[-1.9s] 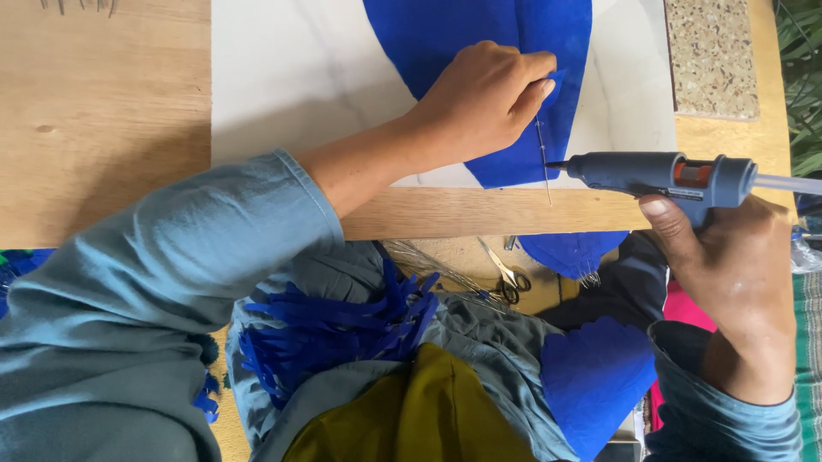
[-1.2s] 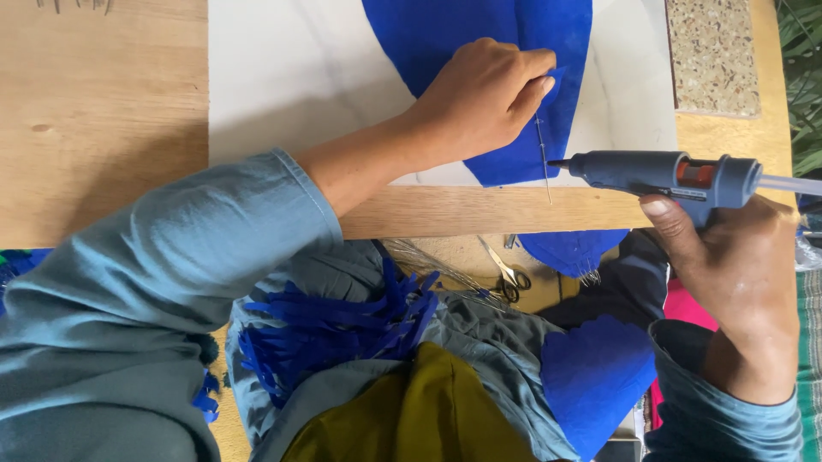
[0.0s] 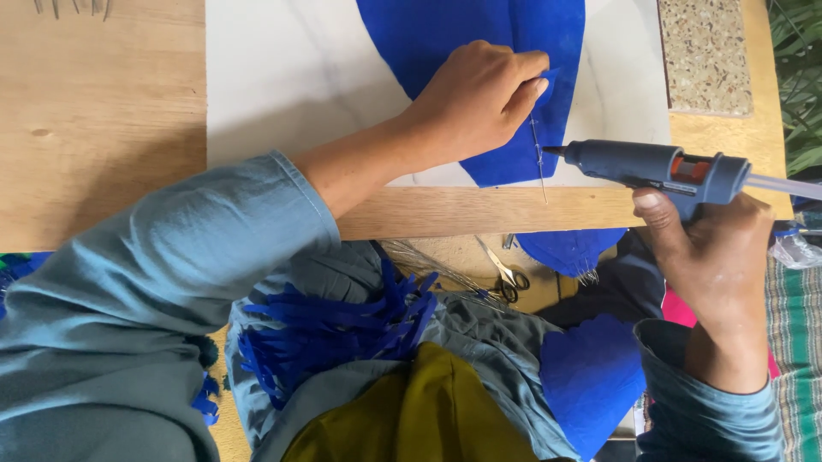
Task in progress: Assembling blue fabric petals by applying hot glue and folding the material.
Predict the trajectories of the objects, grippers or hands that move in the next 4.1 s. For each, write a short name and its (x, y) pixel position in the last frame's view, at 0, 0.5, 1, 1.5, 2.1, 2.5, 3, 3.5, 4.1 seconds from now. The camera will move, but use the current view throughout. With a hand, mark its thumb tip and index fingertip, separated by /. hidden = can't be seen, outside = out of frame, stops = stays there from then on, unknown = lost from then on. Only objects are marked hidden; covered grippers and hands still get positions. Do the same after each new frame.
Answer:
blue hot glue gun: (670, 171) (667, 166) (605, 238) (747, 122) (712, 95) stops
narrow blue fabric strip: (548, 74) (549, 74) (548, 73) (546, 73) (549, 73) (550, 75) (550, 80) (538, 125) (539, 148)
left hand: (539, 79)/(505, 101) (540, 80)/(507, 99) (541, 78)/(507, 97) (545, 79)/(509, 97) (552, 77)/(515, 101) (553, 82)/(518, 100) (550, 95)/(529, 102) (503, 101)/(538, 114) (510, 123)/(532, 141)
right hand: (641, 195)/(654, 203) (639, 189)/(660, 199) (616, 238)/(634, 213) (733, 132)/(770, 128) (776, 140)/(787, 95) (583, 205)/(561, 189) (558, 86)/(577, 57) (554, 145)/(549, 143) (552, 158)/(544, 159)

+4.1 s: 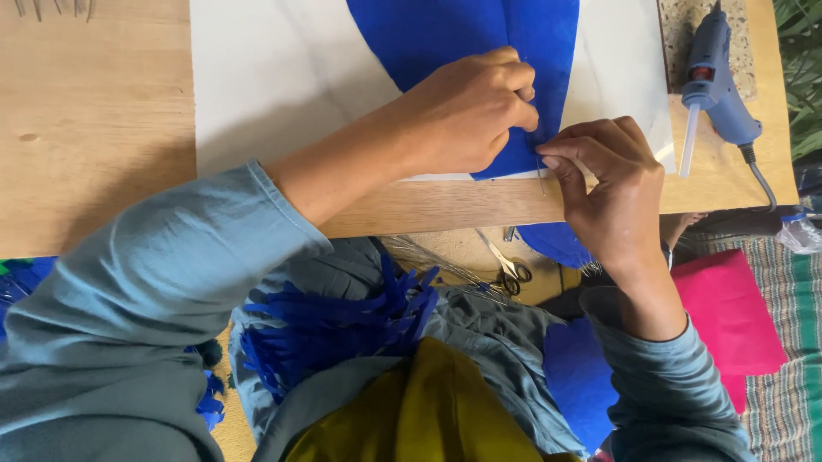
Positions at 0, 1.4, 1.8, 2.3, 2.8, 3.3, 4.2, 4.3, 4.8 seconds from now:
blue fabric petal: (469, 38) (469, 38) (469, 38) (439, 15) (490, 57) (494, 52) (548, 104) stops
narrow blue fabric strip: (534, 139) (519, 33) (519, 33) outside (553, 44) (566, 55) (645, 84) stops
left hand: (504, 114)/(527, 132) (499, 121)/(525, 120) (513, 137)/(538, 133) (574, 127)/(543, 62) (539, 108)/(556, 62) (561, 97)/(555, 39) (385, 343)/(394, 335) (357, 339)/(368, 338) (325, 315)/(328, 349)
right hand: (548, 149)/(539, 150) (592, 166)/(539, 129) (614, 180)/(573, 152) (698, 325)/(714, 303) (645, 335)/(663, 313) (624, 339)/(645, 317) (587, 332)/(593, 339) (563, 324)/(570, 333) (496, 277)/(499, 277)

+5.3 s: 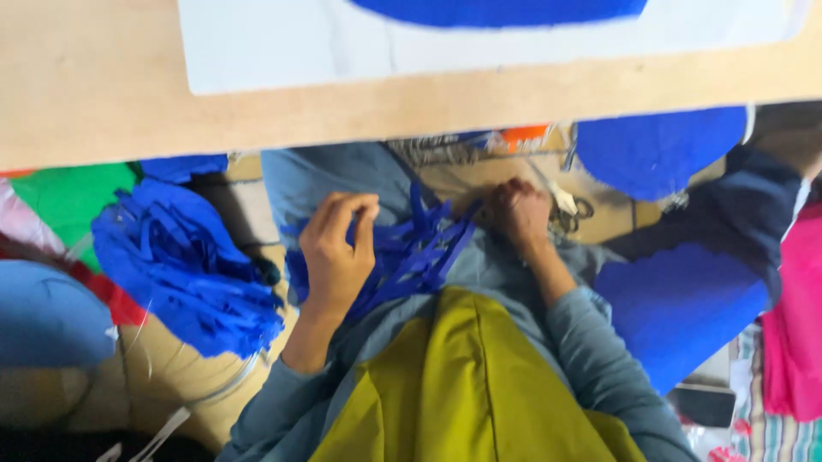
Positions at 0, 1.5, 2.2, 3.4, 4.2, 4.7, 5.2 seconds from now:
thin metal wire: hidden hidden (572, 200) (551, 210) (560, 208) (542, 195) (516, 164)
right hand: (496, 197)/(499, 193) (548, 214)/(542, 213) (568, 212)/(562, 215) (550, 212)/(549, 204) (549, 211)/(544, 211) (548, 214)/(546, 212) (555, 214)/(551, 214)

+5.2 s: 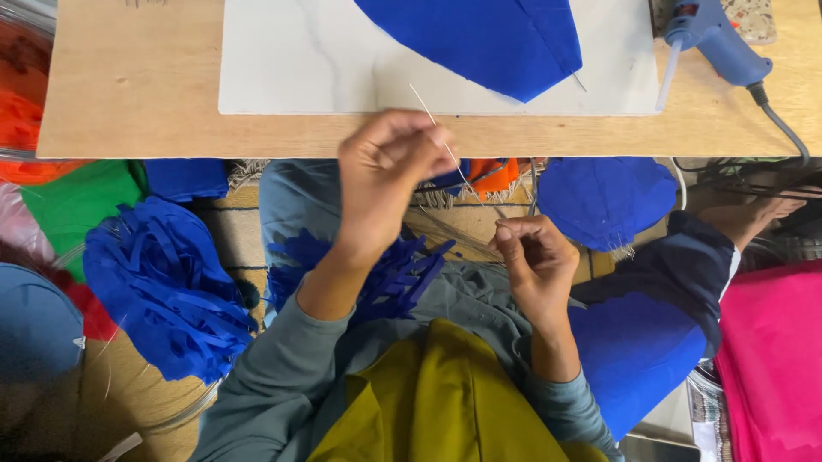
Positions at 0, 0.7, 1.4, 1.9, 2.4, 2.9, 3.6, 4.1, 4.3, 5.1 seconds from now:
thin metal wire: (462, 177) (455, 162) (446, 153) (433, 132) (438, 131) (457, 88) (447, 105) (450, 120) (447, 127) (428, 109)
left hand: (444, 136)/(439, 126) (462, 162)/(469, 167) (457, 153)/(464, 160) (443, 131)/(451, 137) (450, 133)/(455, 135) (494, 163)/(491, 155) (470, 155)/(472, 155) (467, 155)/(471, 162) (457, 147)/(463, 149) (433, 112)/(434, 98)
right hand: (498, 225)/(495, 225) (510, 230)/(505, 232) (506, 225)/(502, 235) (534, 221)/(523, 210) (511, 217)/(511, 216) (519, 223)/(513, 213) (494, 244)/(498, 234) (486, 251)/(489, 244) (504, 252)/(500, 237) (492, 237)/(489, 239)

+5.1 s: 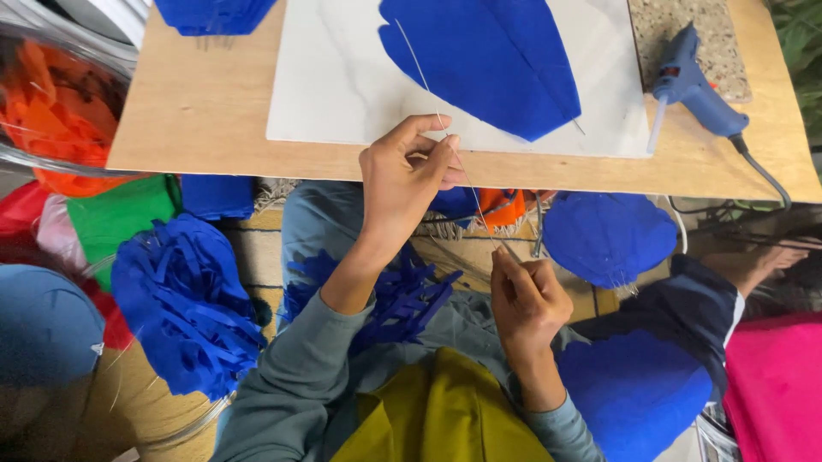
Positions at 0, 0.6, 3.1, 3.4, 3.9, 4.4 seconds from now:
blue hot glue gun: (686, 81) (686, 81) (686, 81) (682, 59) (785, 21) hidden
blue fabric petal: (480, 54) (480, 54) (480, 54) (443, 45) (471, 50) (468, 50)
narrow blue fabric strip: (519, 49) (519, 49) hidden (479, 42) (504, 37) (492, 37)
thin metal wire: (450, 139) (432, 138) hidden (559, 13) stops
left hand: (454, 141)/(454, 130) (399, 89)/(403, 74) (333, 94)/(329, 112) (448, 87)/(437, 47) (466, 90)/(464, 53) (462, 82)/(459, 65)
right hand: (500, 255)/(497, 256) (486, 256)/(483, 261) (706, 143)/(730, 104) (686, 107)/(718, 67) (766, 67)/(801, 48) unknown

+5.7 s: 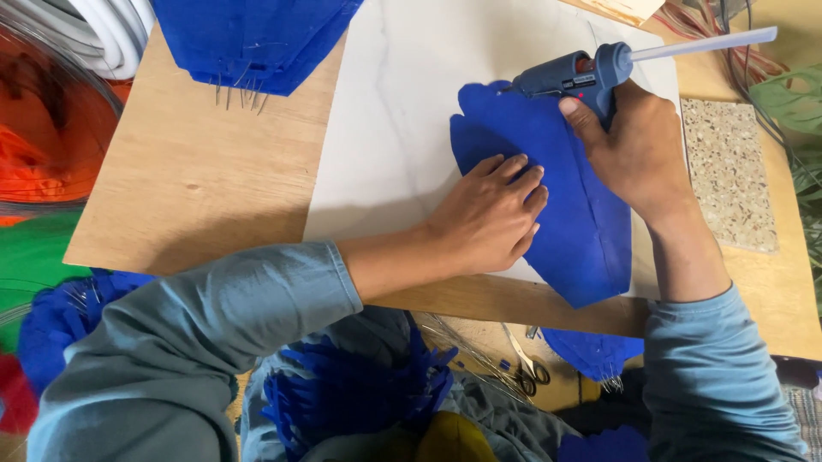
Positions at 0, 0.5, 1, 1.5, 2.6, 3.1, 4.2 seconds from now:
blue hot glue gun: (584, 77) (579, 77) (615, 64) (608, 147) hidden (748, 192) (748, 192)
thin metal wire: (612, 129) (612, 129) (612, 129) (612, 129) (612, 129) hidden (542, 169)
left hand: (534, 226)/(538, 194) (535, 225)/(537, 195) (536, 226)/(538, 196) (540, 225)/(539, 193) (507, 176)/(488, 156) (511, 182)/(489, 149) (506, 188)/(519, 135)
right hand: (566, 101)/(594, 87) (562, 103)/(596, 95) (585, 82)/(587, 124) (624, 173)/(640, 135) (666, 125)/(663, 124) (653, 87)/(667, 90) (564, 189)/(547, 177)

